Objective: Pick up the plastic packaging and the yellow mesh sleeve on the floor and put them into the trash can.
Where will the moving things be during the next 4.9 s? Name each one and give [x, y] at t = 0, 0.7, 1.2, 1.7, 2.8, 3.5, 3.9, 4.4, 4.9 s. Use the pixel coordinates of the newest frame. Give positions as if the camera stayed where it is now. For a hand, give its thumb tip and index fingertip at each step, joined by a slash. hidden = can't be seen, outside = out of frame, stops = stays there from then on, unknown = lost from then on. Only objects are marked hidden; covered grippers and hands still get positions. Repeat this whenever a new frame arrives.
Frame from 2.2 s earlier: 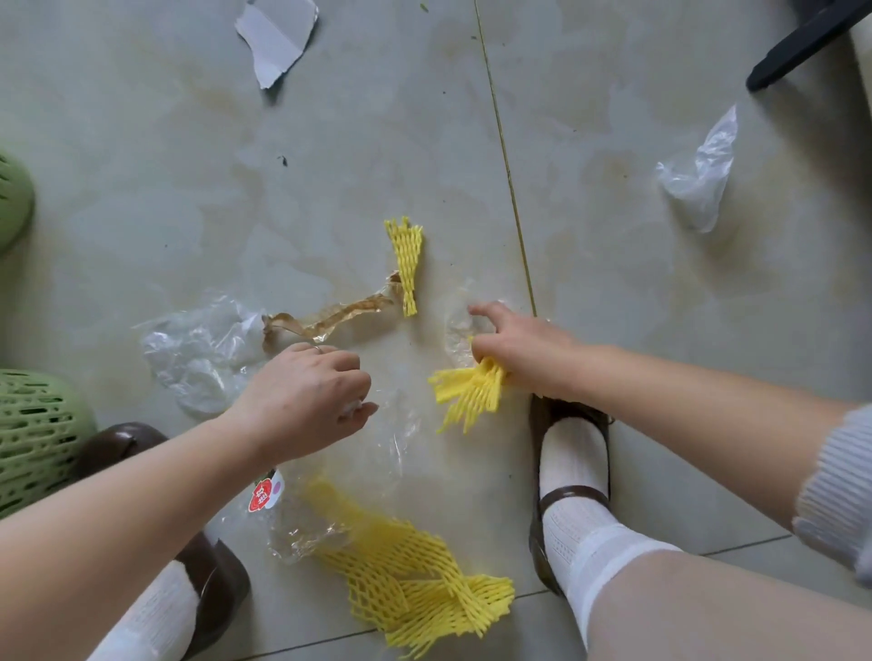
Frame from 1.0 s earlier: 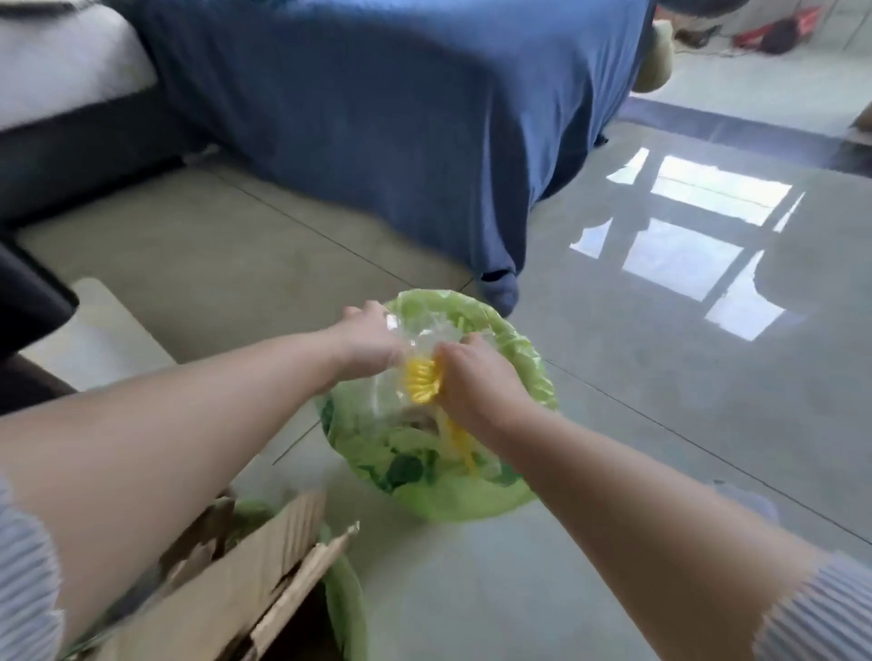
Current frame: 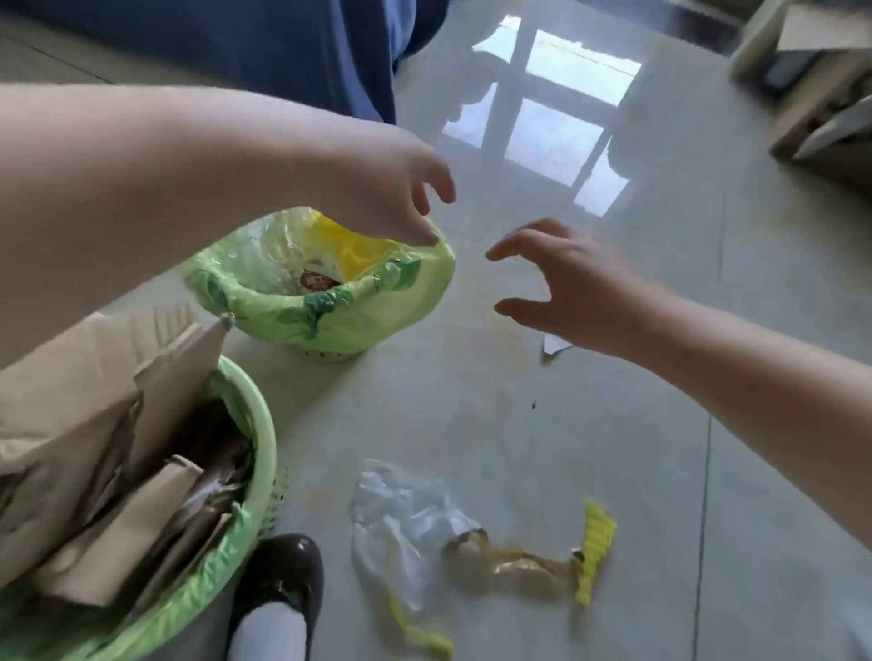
crumpled clear plastic bag: [402, 529] [402, 529] [429, 583] outside outside outside outside outside [710, 543]
small yellow mesh sleeve: [594, 548] [594, 548] [589, 593] outside hidden hidden outside outside [817, 605]
brown tape strip: [511, 559] [511, 559] [511, 559] [521, 545] [552, 600] outside outside outside hidden
large yellow mesh sleeve: outside outside outside outside outside outside outside outside [754, 557]
left hand: [446, 233]/[461, 191] [391, 593]/[445, 527] [408, 608]/[378, 597] outside outside outside outside outside/[816, 652] [755, 519]/[726, 511]
right hand: [494, 306]/[485, 251] [660, 599]/[609, 541] [591, 615]/[598, 589] [540, 608]/[536, 546] [569, 629]/[559, 607] outside outside outside [839, 613]/[816, 615]

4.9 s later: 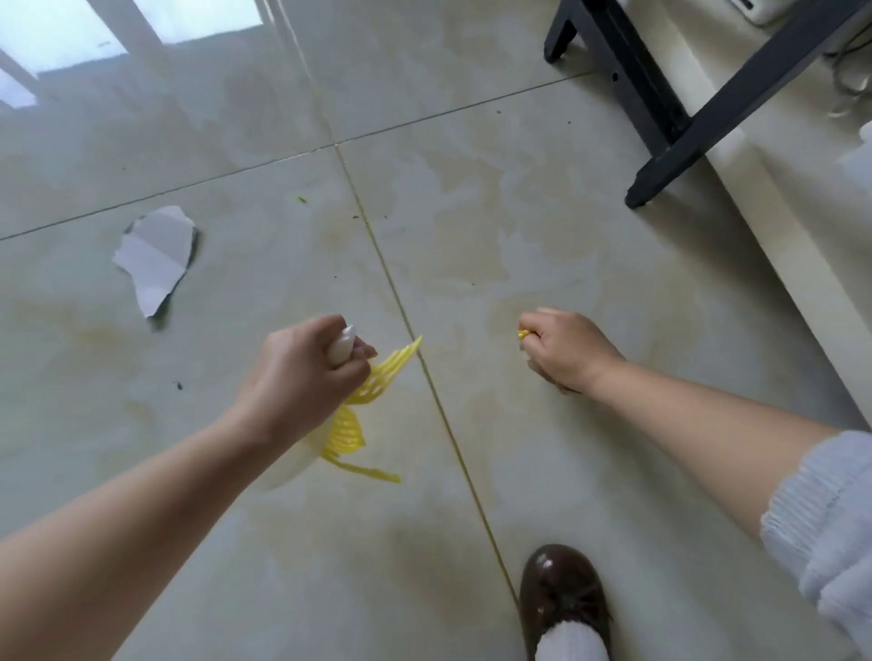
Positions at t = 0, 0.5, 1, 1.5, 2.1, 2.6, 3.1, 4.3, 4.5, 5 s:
crumpled clear plastic bag: [307, 436] hidden hidden outside outside outside stops
small yellow mesh sleeve: [525, 334] outside hidden outside hidden hidden hidden hidden hidden hidden
large yellow mesh sleeve: [354, 409] hidden hidden outside outside stops
white cardboard scrap: [155, 256] [155, 256] [155, 256] [155, 256] [155, 256] [155, 256] [155, 256] [116, 269] [117, 276] outside
left hand: [358, 355]/[343, 363] outside unknown
right hand: [530, 334]/[529, 342] [3, 525]/[22, 542] unknown

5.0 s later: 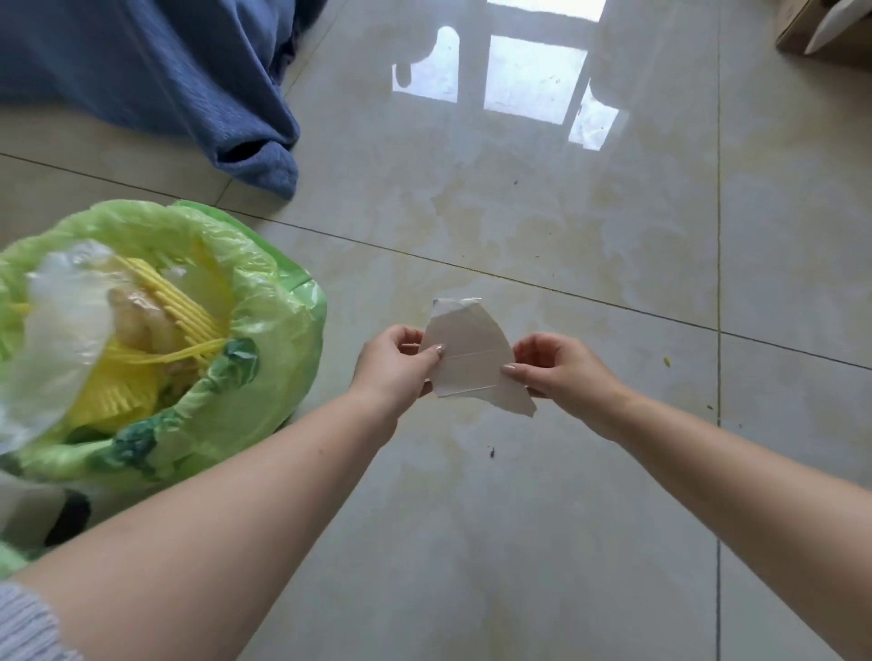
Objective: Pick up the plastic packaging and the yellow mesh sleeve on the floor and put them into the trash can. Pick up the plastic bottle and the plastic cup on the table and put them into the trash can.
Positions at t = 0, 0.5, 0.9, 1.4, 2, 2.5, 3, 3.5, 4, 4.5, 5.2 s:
white cardboard scrap: [471, 354] outside hidden outside hidden hidden hidden hidden hidden hidden hidden

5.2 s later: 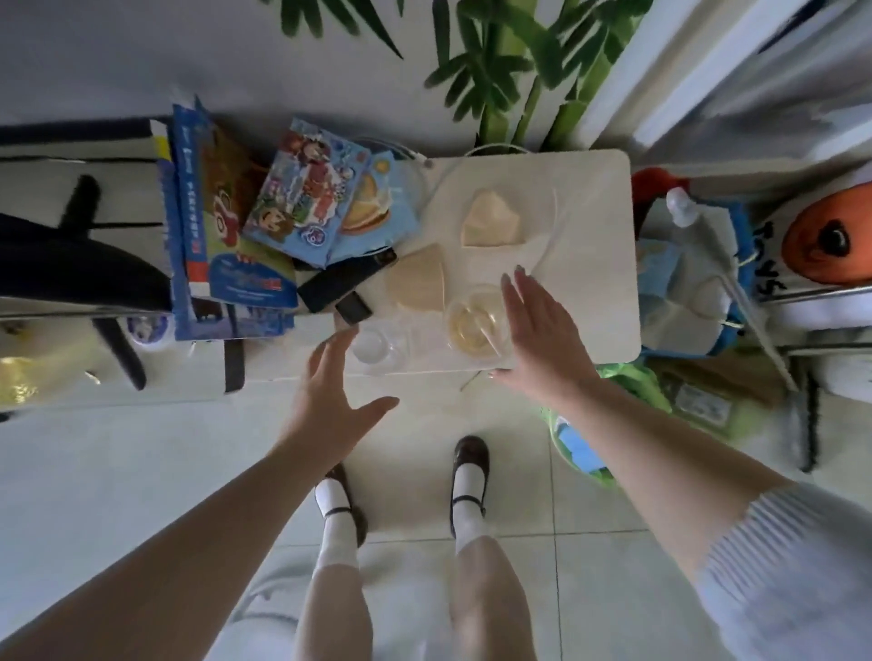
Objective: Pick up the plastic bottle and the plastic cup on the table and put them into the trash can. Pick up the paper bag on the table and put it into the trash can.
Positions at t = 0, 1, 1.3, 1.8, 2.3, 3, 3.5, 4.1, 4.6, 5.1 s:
clear plastic bottle with red label: [375, 346] outside outside outside outside outside outside outside outside hidden
clear plastic cup with straw: [481, 322] [84, 600] outside outside outside outside outside outside hidden hidden
left hand: [395, 394]/[355, 322] outside outside outside outside outside outside outside outside outside
right hand: [488, 379]/[507, 276] outside outside outside outside outside outside outside outside outside

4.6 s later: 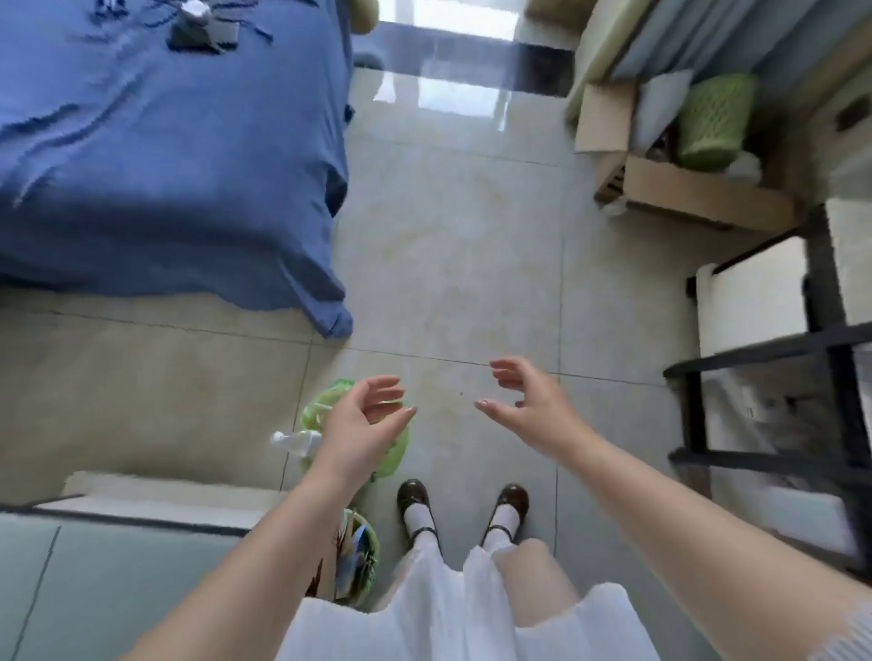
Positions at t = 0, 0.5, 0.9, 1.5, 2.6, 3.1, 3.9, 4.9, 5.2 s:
left hand: [414, 409]/[403, 380] outside/[843, 633] outside outside outside outside outside outside outside
right hand: [472, 402]/[487, 363] outside outside outside outside outside outside outside outside

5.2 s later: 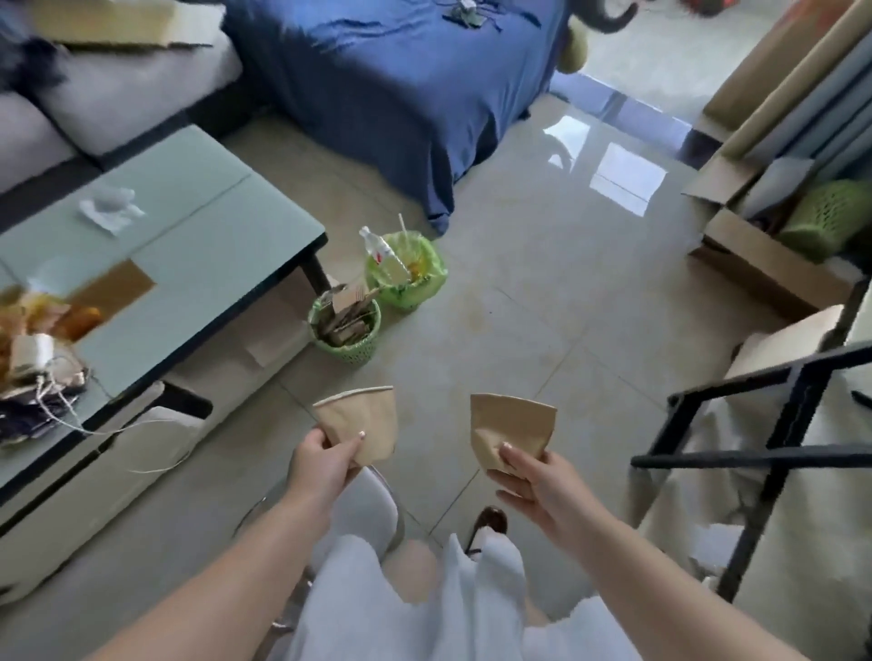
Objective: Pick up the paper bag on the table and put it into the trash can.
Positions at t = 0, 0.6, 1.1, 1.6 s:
flat brown paper bag: [360, 424] [317, 306] [328, 321] [340, 332]
creased brown paper bag: [510, 429] [407, 266] [363, 297] [363, 314]
left hand: [364, 433]/[357, 427] [316, 317]/[317, 307] [326, 322]/[327, 319] [333, 332]/[334, 332]
right hand: [502, 447]/[500, 444] [413, 288]/[410, 287] [362, 300]/[364, 308] [372, 302]/[371, 313]

